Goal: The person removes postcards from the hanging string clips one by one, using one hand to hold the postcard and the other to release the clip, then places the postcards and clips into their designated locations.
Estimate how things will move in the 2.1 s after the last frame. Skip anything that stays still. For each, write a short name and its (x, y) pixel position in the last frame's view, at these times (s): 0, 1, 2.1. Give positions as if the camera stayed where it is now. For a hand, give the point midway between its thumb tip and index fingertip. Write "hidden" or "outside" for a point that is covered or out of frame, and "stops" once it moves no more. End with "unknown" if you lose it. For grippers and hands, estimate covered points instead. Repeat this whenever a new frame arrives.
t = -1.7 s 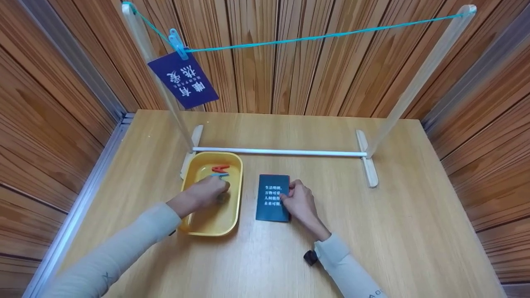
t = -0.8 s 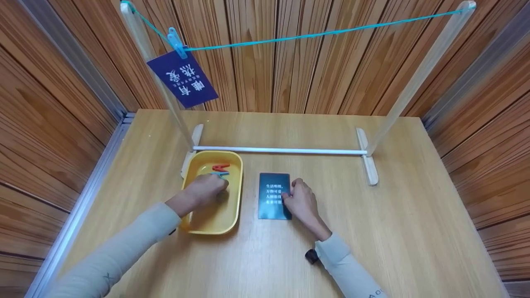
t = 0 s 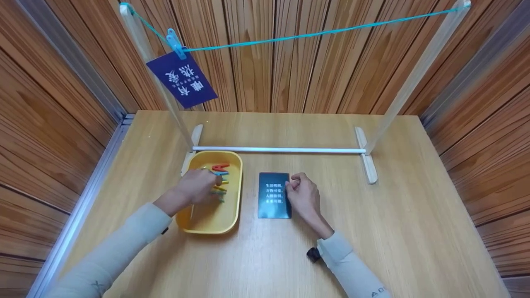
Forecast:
left hand: (226, 192) (214, 153) (191, 56)
right hand: (293, 181) (268, 160) (246, 130)

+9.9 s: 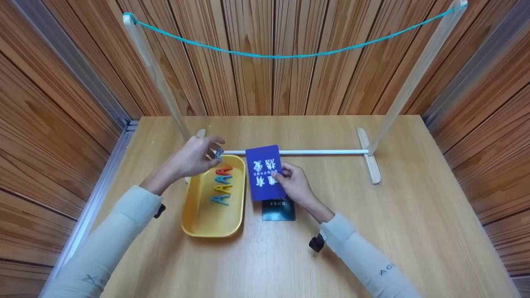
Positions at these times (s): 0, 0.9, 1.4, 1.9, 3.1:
purple postcard with white characters: (266, 173) (275, 188) (280, 196) (279, 197) (276, 198)
blue clothespin: (219, 153) (221, 184) hidden hidden hidden
left hand: (226, 153) (229, 189) (233, 208) stops
right hand: (275, 171) (285, 186) (290, 192) (289, 192) (291, 199)

